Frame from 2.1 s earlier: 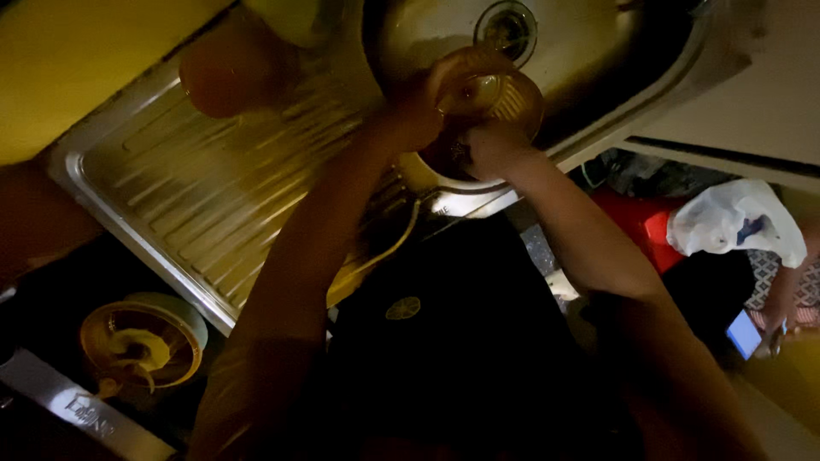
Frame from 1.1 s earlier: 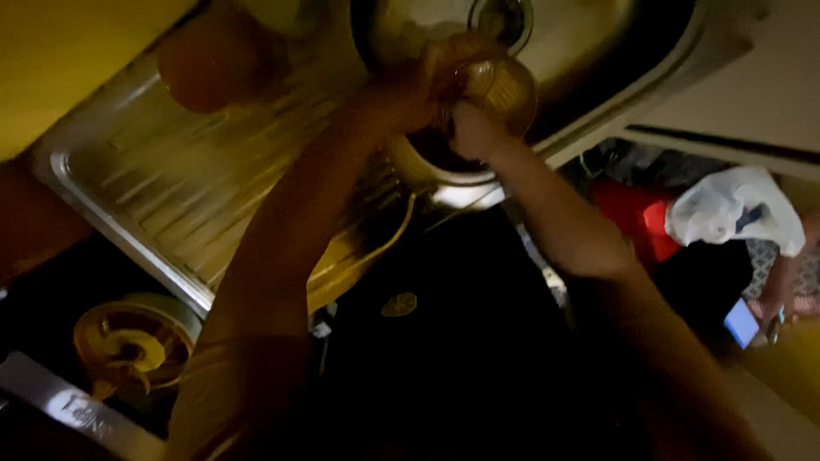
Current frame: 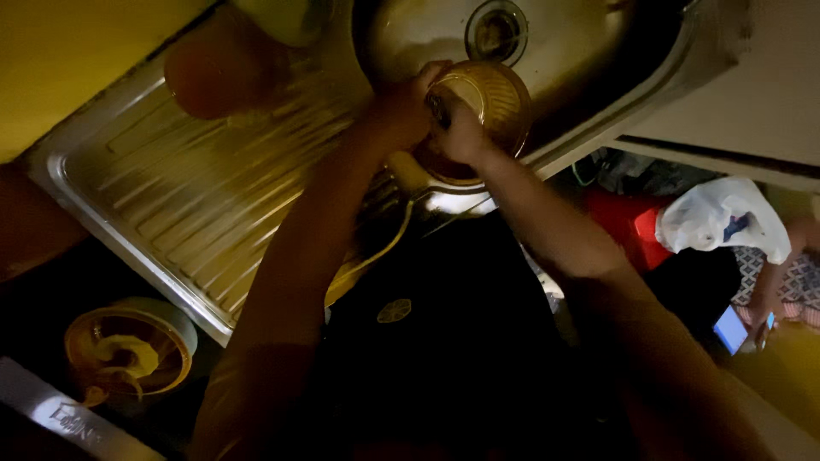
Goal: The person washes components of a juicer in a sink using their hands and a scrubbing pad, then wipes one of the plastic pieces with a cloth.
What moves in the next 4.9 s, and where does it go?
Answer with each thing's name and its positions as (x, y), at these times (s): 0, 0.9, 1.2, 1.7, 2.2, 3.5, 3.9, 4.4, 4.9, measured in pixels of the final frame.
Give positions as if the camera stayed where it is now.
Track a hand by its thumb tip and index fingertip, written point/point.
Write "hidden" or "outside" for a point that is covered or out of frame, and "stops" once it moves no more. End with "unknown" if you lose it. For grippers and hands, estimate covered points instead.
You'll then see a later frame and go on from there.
amber ribbed plastic juicer bowl: (477, 113) (479, 110) (480, 116) (473, 99) (478, 99) (478, 99) (478, 99) (490, 101) (505, 55)
dark scrubbing pad: (438, 110) (456, 116) (438, 123) (537, 42) (552, 47) hidden hidden hidden hidden
left hand: (424, 107)/(449, 60) (429, 109)/(439, 68) (436, 108)/(444, 67) (437, 98)/(432, 66) outside/(538, 1) (510, 0)/outside (594, 20)/outside (447, 109)/(407, 85) (524, 134)/(528, 111)
right hand: (426, 122)/(426, 87) (468, 133)/(474, 124) (436, 127)/(425, 103) (550, 46)/(558, 14) (559, 58)/(552, 30) (567, 39)/(555, 11) outside (542, 24)/(527, 5) (561, 8)/outside

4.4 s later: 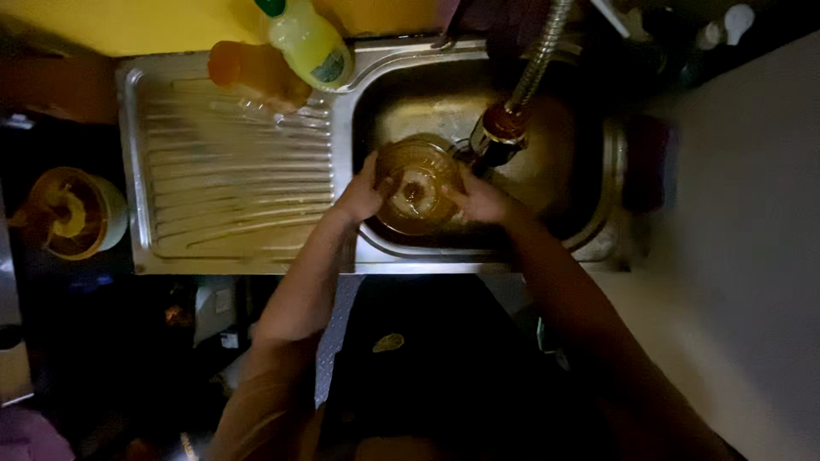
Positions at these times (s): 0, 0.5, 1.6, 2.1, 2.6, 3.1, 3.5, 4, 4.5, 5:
amber ribbed plastic juicer bowl: (418, 187) (443, 164) (455, 175) (495, 152) (479, 143) (442, 171) (478, 186) (407, 192) (306, 231) (191, 320)
left hand: (391, 179)/(375, 150) (436, 227)/(451, 216) (412, 147)/(412, 169) (452, 138)/(445, 116) (439, 141)/(438, 129) (393, 148)/(414, 139) (423, 148)/(445, 151) (339, 190)/(366, 177) (252, 250)/(269, 229) (162, 351)/(179, 327)
right hand: (471, 156)/(468, 140) (495, 157)/(492, 145) (493, 149)/(489, 150) (543, 136)/(541, 146) (485, 164)/(483, 153) (458, 171)/(462, 164) (514, 155)/(499, 149) (477, 203)/(475, 188) (416, 183)/(422, 192) (220, 285)/(217, 267)

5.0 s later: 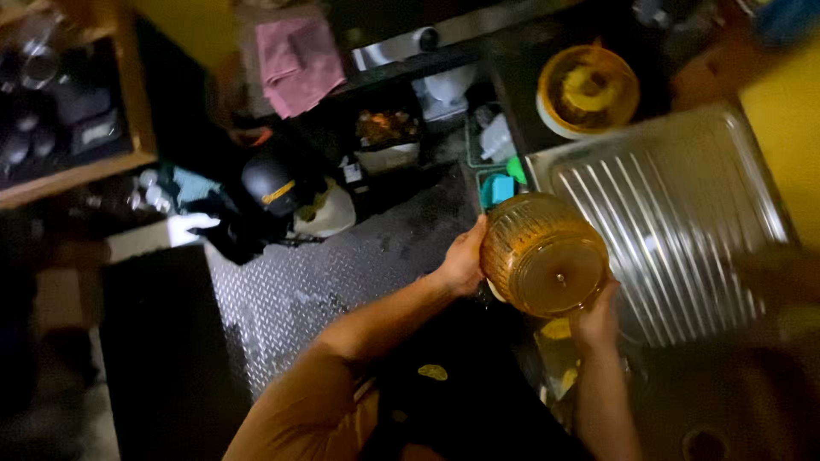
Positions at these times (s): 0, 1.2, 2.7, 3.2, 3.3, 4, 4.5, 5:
amber ribbed plastic juicer bowl: (545, 255) (226, 337) outside outside outside outside outside outside
left hand: (482, 219)/(507, 226) (196, 354)/(216, 348) outside outside outside outside outside outside
right hand: (589, 277)/(584, 254) (353, 293)/(361, 291) outside unknown

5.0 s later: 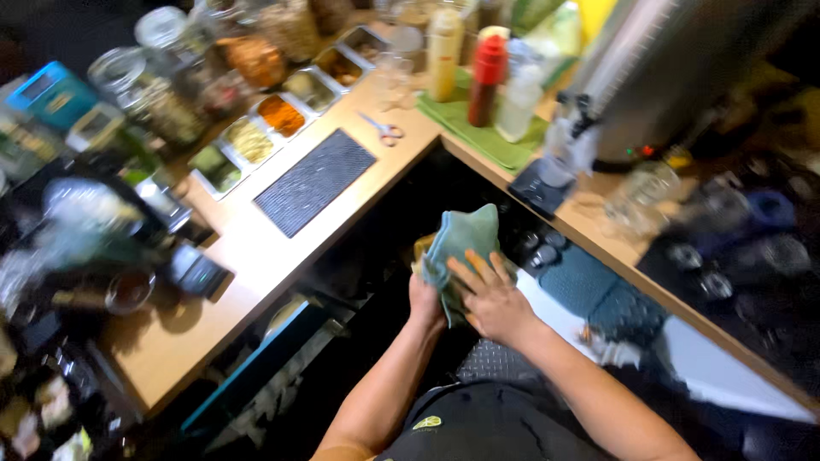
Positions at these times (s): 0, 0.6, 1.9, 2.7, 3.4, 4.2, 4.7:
amber ribbed plastic juicer bowl: (433, 262) (597, 384) (582, 403) (597, 446) (546, 427) (568, 438) outside
blue-green cloth: (464, 251) (664, 383) outside outside outside outside outside
left hand: (427, 256)/(447, 250) (543, 344)/(569, 350) (588, 371)/(609, 398) (626, 408)/(629, 423) (607, 391)/(583, 397) (618, 408)/(629, 442) (659, 444)/outside
right hand: (467, 315)/(453, 278) (651, 380)/(621, 350) outside outside/(574, 453) outside outside outside/(572, 443)

